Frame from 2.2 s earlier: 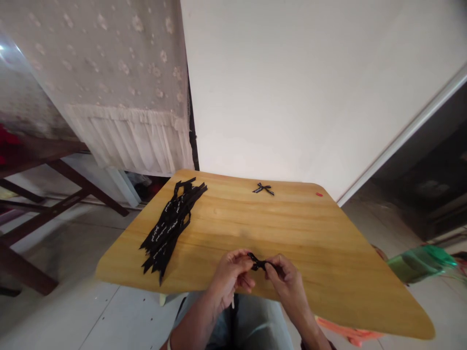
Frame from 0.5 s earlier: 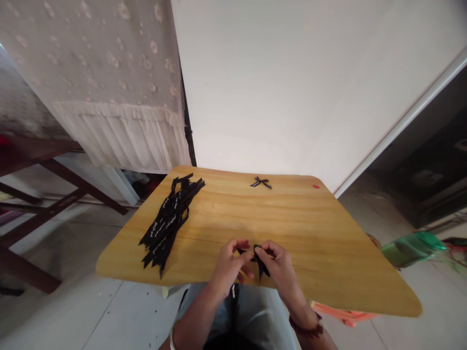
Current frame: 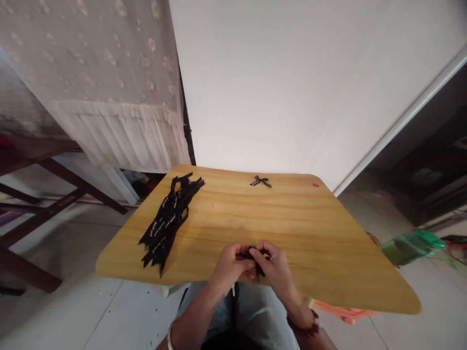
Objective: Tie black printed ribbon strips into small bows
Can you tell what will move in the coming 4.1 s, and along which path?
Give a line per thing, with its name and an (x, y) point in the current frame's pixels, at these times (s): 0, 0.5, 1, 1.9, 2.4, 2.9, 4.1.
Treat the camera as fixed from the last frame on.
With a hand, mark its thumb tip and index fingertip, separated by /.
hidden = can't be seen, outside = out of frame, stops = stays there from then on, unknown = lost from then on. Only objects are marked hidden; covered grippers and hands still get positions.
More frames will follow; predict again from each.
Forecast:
black printed ribbon bow: (254, 257) (248, 248) (250, 249) (246, 248) (247, 248) (247, 248) (253, 255)
left hand: (257, 264)/(256, 257) (247, 247)/(244, 249) (253, 251)/(250, 252) (246, 245)/(242, 247) (247, 244)/(240, 253) (247, 246)/(240, 248) (256, 256)/(252, 257)
right hand: (251, 249)/(255, 258) (267, 241)/(263, 256) (255, 248)/(258, 258) (253, 254)/(254, 242) (253, 259)/(253, 248) (252, 259)/(252, 248) (263, 244)/(262, 255)

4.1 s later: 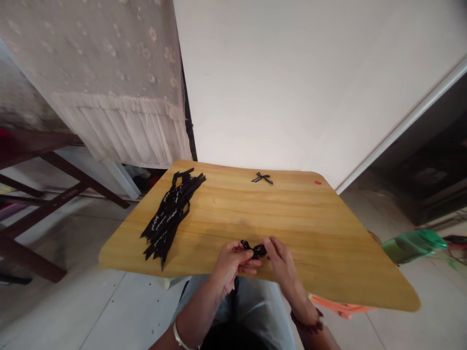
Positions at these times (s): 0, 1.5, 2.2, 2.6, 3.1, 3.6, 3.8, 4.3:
black printed ribbon bow: (254, 250) (254, 240) (254, 240) (251, 244) (253, 242) (251, 245) (256, 246) (256, 248)
left hand: (257, 251)/(252, 252) (252, 241)/(247, 241) (253, 239)/(247, 237) (251, 236)/(248, 240) (254, 239)/(253, 242) (259, 246)/(260, 249) (258, 251)/(262, 250) (259, 258)/(263, 256)
right hand: (264, 239)/(262, 251) (257, 238)/(258, 246) (270, 233)/(261, 241) (258, 238)/(259, 248) (259, 238)/(262, 248) (251, 235)/(252, 244) (245, 241)/(249, 245) (249, 241)/(251, 252)

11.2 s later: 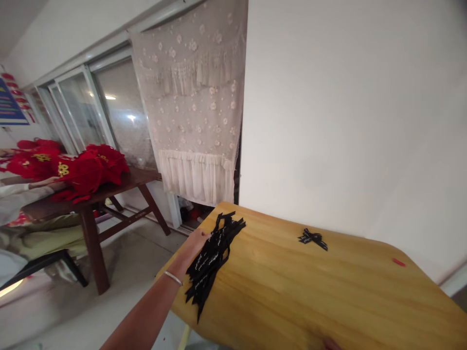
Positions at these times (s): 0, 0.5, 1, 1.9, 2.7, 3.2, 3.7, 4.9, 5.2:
black printed ribbon strip: hidden hidden (242, 240) (293, 253) (293, 265) (298, 271) (297, 258) stops
left hand: (209, 236)/(206, 241) (215, 226)/(214, 226) (254, 230)/(254, 232) (281, 251)/(288, 262) (288, 264)/(289, 267) (291, 264)/(289, 273) (279, 255)/(279, 258) (271, 246)/(280, 251) (274, 249)/(282, 253)

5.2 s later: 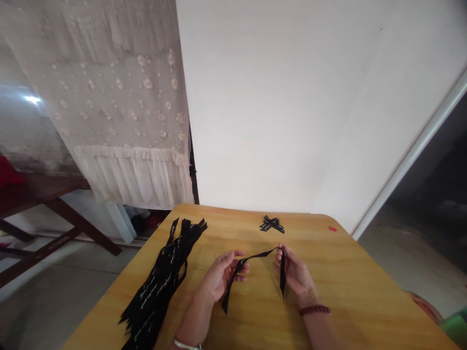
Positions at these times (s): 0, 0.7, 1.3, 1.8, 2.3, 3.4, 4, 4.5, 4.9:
black printed ribbon strip: (259, 255) (257, 248) (255, 247) (254, 250) (252, 249) (255, 248) (265, 277) (265, 284) (264, 287)
left hand: (234, 253)/(243, 254) (233, 257)/(232, 247) (232, 257)/(232, 244) (232, 256)/(232, 246) (231, 253)/(229, 248) (237, 254)/(233, 251) (240, 266)/(235, 264) (240, 275)/(238, 271) (239, 273)/(237, 272)
right hand: (285, 248)/(282, 246) (284, 251)/(279, 243) (280, 254)/(277, 242) (279, 256)/(275, 243) (276, 254)/(274, 245) (274, 253)/(274, 250) (289, 276)/(291, 277) (289, 281)/(293, 284) (287, 285)/(289, 283)

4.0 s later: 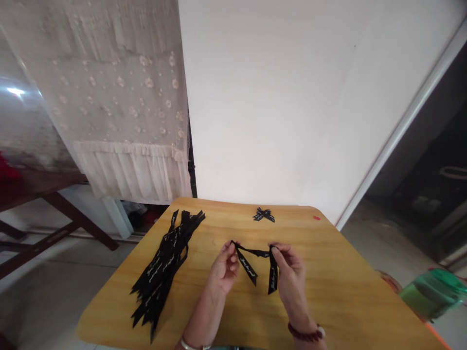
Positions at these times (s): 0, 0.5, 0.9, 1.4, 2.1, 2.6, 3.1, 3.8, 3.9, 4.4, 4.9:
black printed ribbon strip: (255, 252) (256, 258) (255, 260) (255, 258) (257, 260) (258, 259) (256, 264) (255, 275) (254, 278) (251, 268) (248, 258)
left hand: (235, 245)/(231, 244) (235, 253)/(234, 249) (234, 251)/(232, 250) (236, 252)/(231, 250) (235, 251)/(235, 249) (234, 251)/(233, 250) (237, 256)/(236, 252) (234, 269)/(238, 257) (235, 267)/(238, 258) (238, 256)/(241, 255) (236, 247)/(238, 248)
right hand: (274, 249)/(277, 250) (275, 255)/(278, 257) (273, 258)/(275, 257) (275, 257)/(277, 257) (277, 259)/(278, 260) (278, 258)/(276, 260) (276, 261)/(278, 258) (277, 265)/(276, 264) (273, 266)/(272, 264) (269, 258)/(267, 257) (260, 248)/(260, 249)

